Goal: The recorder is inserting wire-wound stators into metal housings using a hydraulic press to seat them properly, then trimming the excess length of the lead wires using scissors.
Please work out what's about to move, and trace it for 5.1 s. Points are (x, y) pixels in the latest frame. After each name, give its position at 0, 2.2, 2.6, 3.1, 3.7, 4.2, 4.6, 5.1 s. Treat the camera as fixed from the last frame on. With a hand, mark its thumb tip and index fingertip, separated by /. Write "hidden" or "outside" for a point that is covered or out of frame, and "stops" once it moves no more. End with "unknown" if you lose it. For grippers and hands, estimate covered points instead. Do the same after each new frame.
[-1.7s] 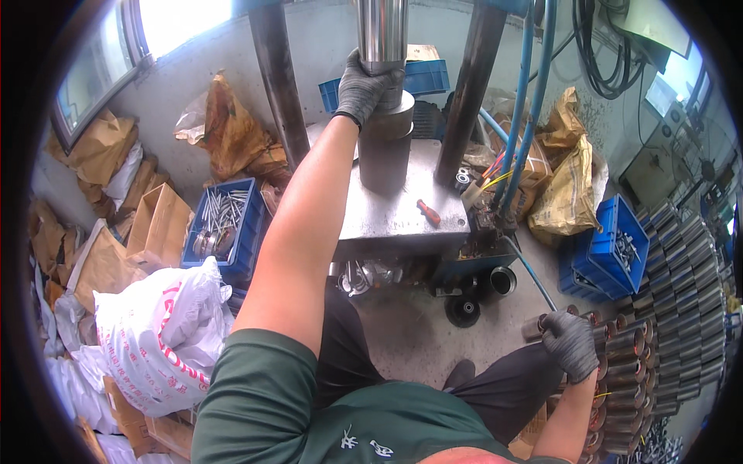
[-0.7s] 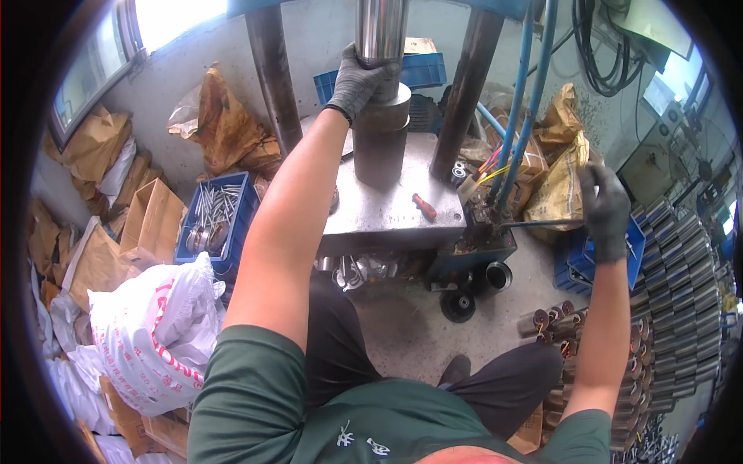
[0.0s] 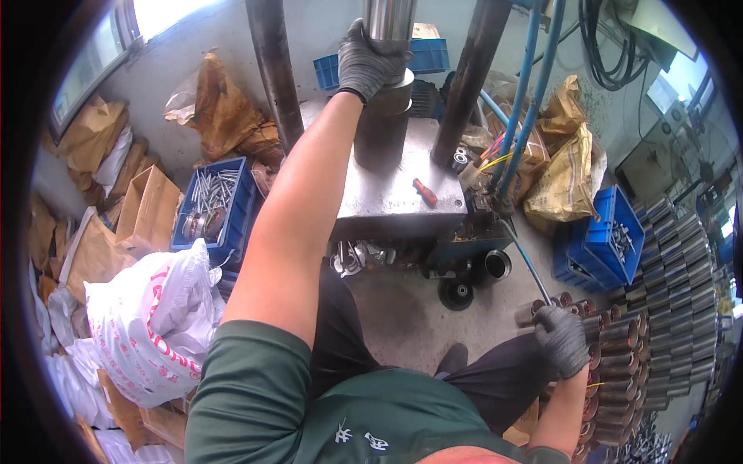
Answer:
steel housing with stator inside: (390, 23) (383, 48) (378, 48) (378, 50) (381, 50) (380, 38) (368, 94) (378, 156)
grey cylindrical pressing sleeve: (390, 70) (387, 78) (383, 76) (382, 78) (387, 77) (385, 74) (414, 133) (412, 190)
press lever with ball knob: (528, 264) (532, 258) (528, 251) (529, 250) (537, 240) (545, 189) (552, 195) (514, 229)
left hand: (417, 42)/(386, 26) (388, 48)/(365, 35) (388, 54)/(363, 42) (392, 52)/(367, 40) (396, 51)/(370, 38) (397, 60)/(364, 44) (404, 110)/(379, 83) (398, 166)/(389, 156)
right hand: (538, 322)/(538, 321) (549, 310)/(545, 299) (550, 303)/(550, 296) (551, 304)/(548, 296) (578, 256)/(575, 242) (570, 119)/(585, 112) (580, 123)/(591, 131) (525, 267)/(523, 231)

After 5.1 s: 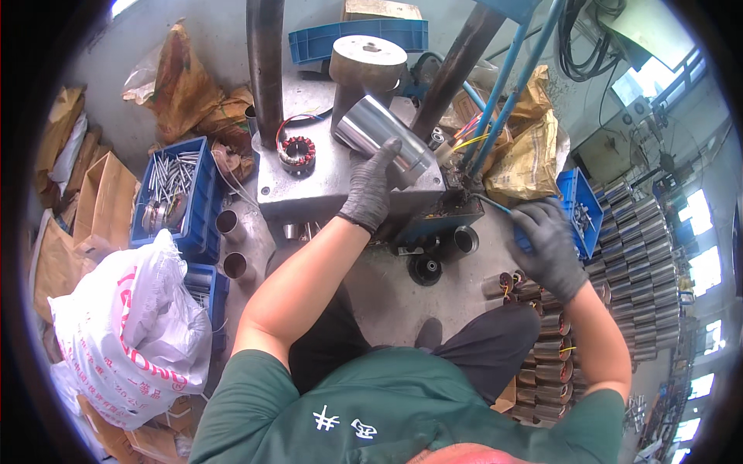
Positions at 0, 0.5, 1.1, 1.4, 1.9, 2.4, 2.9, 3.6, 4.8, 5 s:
steel housing with stator inside: (375, 132) (347, 121) (330, 112) (361, 111) (472, 232) (521, 349) (548, 365) (512, 287) (524, 291) (524, 291)
grey cylindrical pressing sleeve: (412, 167) (393, 160) (386, 35) (378, 36) stops
press lever with ball knob: (502, 208) (543, 232) stops
red wire-wound stator: (297, 154) (297, 154) (297, 154) (297, 154) (297, 154) (297, 154) (297, 154) (265, 147) (442, 225) (440, 226)
left hand: (398, 143)/(383, 133) (376, 130)/(354, 124) (356, 115)/(327, 109) (389, 136)/(358, 101) (417, 211)/(434, 166) (380, 174)/(385, 149) (356, 152)/(357, 132) (270, 163)/(260, 146) (427, 212)/(440, 205) (424, 216)/(439, 212)
right hand: (517, 242)/(516, 210) (403, 134)/(384, 138) (365, 49)/(401, 34) (393, 73)/(410, 64) (488, 235)/(482, 229) (526, 359)/(523, 359) (555, 382)/(553, 382) (511, 288)/(509, 290) (459, 209)/(441, 206) (449, 219)/(437, 209)

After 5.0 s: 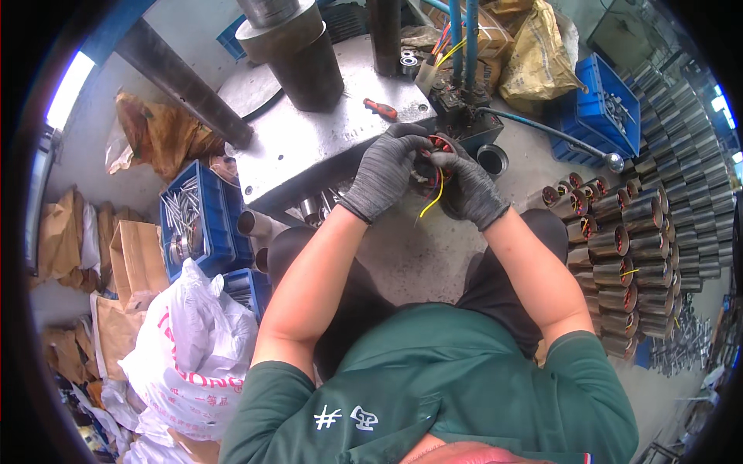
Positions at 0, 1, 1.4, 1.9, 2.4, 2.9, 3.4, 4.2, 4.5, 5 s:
press lever with ball knob: (551, 131) (551, 131) (551, 131) (551, 131) (551, 131) (551, 131) (530, 113) (487, 62) (521, 85) (530, 101)
red wire-wound stator: (433, 160) (419, 166) (408, 168) (429, 149) (431, 155) (436, 122) (219, 3) outside outside outside
left hand: (411, 155)/(427, 145) (410, 173)/(418, 155) (396, 144)/(402, 144) (416, 175)/(403, 128) (425, 183)/(412, 136) (430, 157)/(392, 85) outside/(228, 0) outside outside outside
right hand: (440, 149)/(426, 142) (410, 184)/(422, 140) (406, 205)/(409, 143) (417, 158)/(420, 133) (422, 160)/(422, 140) (493, 152)/(495, 122) (561, 97)/(563, 89) outside (540, 22)/(546, 21) (561, 60)/(566, 53)

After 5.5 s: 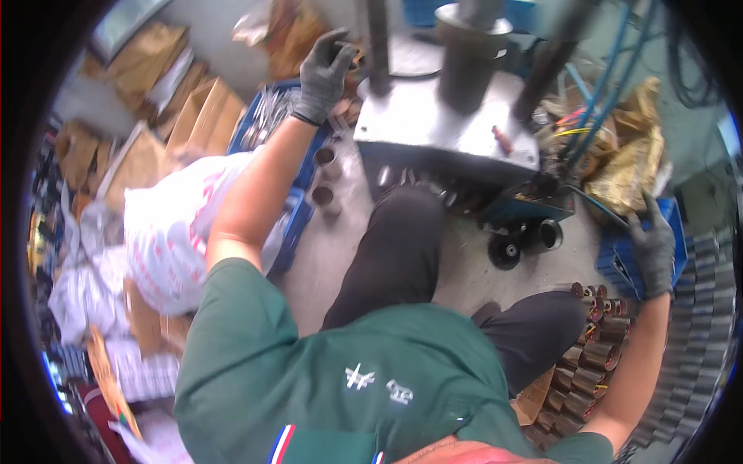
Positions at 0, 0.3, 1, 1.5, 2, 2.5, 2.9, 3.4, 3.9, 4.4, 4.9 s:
press lever with ball knob: (598, 206) (592, 206) (601, 211) (597, 201) (602, 176) (602, 178) (596, 189) (580, 203) (577, 234) (581, 230) (580, 237)
shiny steel housing tube: (326, 201) (320, 202) (314, 178) (342, 96) outside outside outside outside outside stops
left hand: (350, 52)/(347, 37) (323, 196)/(312, 189) (286, 181)/(299, 174) (299, 90)/(340, 71) outside outside outside outside outside stops
right hand: (635, 216)/(642, 192) (622, 237)/(627, 214) (631, 232)/(637, 217) (639, 202)/(644, 192) (653, 132)/(654, 133) (645, 140)/(649, 145) (644, 173)/(648, 170) (610, 233)/(612, 223) (582, 293)/(582, 289) (591, 291)/(589, 285) (579, 300)/(581, 298)

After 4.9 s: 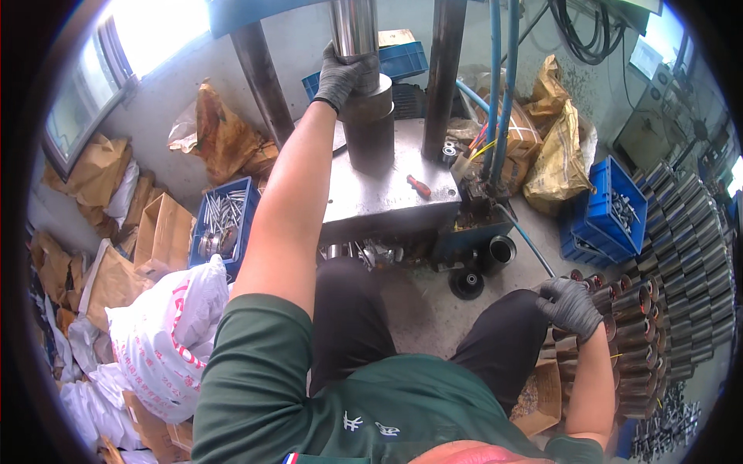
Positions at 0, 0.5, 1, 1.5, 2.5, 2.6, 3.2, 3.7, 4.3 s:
press lever with ball knob: (528, 241) (527, 243) (529, 243) (525, 241) (525, 227) (525, 227) (527, 226) (531, 221) (534, 166)
shiny steel housing tube: (354, 27) (355, 33) (358, 40) (357, 47) (359, 54) (359, 55) (362, 56) (364, 56) (357, 49)
left hand: (374, 59)/(342, 43) (361, 53)/(348, 47) (366, 54)/(349, 47) (368, 58)/(352, 56) (366, 64)/(355, 63) (366, 65)/(354, 64) (370, 66)/(362, 66) (371, 64)/(356, 56) (371, 65)/(350, 55)
right hand: (542, 300)/(544, 296) (537, 294)/(547, 297) (539, 293)/(549, 296) (541, 299)/(547, 297) (559, 271)/(551, 263) (559, 265)/(551, 257) (562, 267)/(553, 257) (573, 247)/(566, 231) (558, 96)/(560, 79)

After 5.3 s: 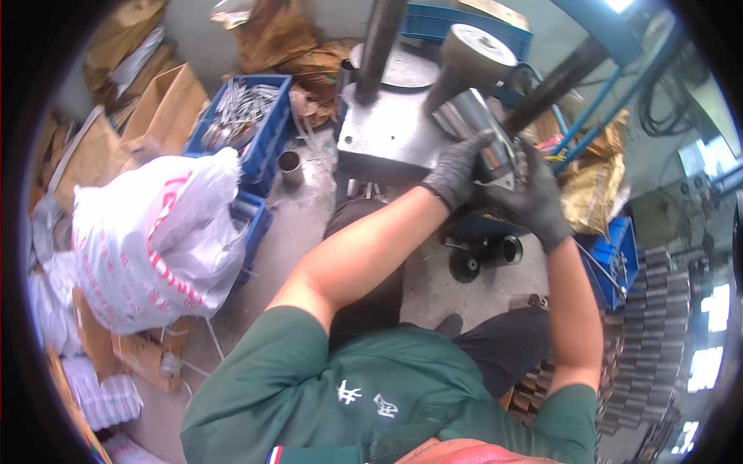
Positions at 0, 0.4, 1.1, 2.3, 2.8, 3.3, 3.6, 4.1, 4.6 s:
grey cylindrical pressing sleeve: (498, 166) (473, 162) (502, 34) (494, 31) stops
shiny steel housing tube: (469, 123) (436, 110) (439, 103) (539, 307) (540, 308) hidden hidden hidden hidden
left hand: (486, 133)/(479, 126) (457, 112)/(437, 105) (452, 104)/(439, 93) (485, 210)/(498, 184) (469, 197)/(469, 171) (415, 164)/(419, 147) (432, 177)/(439, 163) (432, 184)/(441, 171) (468, 208)/(471, 193)
right hand: (492, 185)/(518, 138) (458, 184)/(487, 135) (474, 40)/(506, 36) (549, 316)/(545, 317) (553, 345)/(551, 341) (467, 439)/(465, 439) (437, 450)/(435, 450) (445, 462)/(440, 463) (448, 449)/(441, 452)

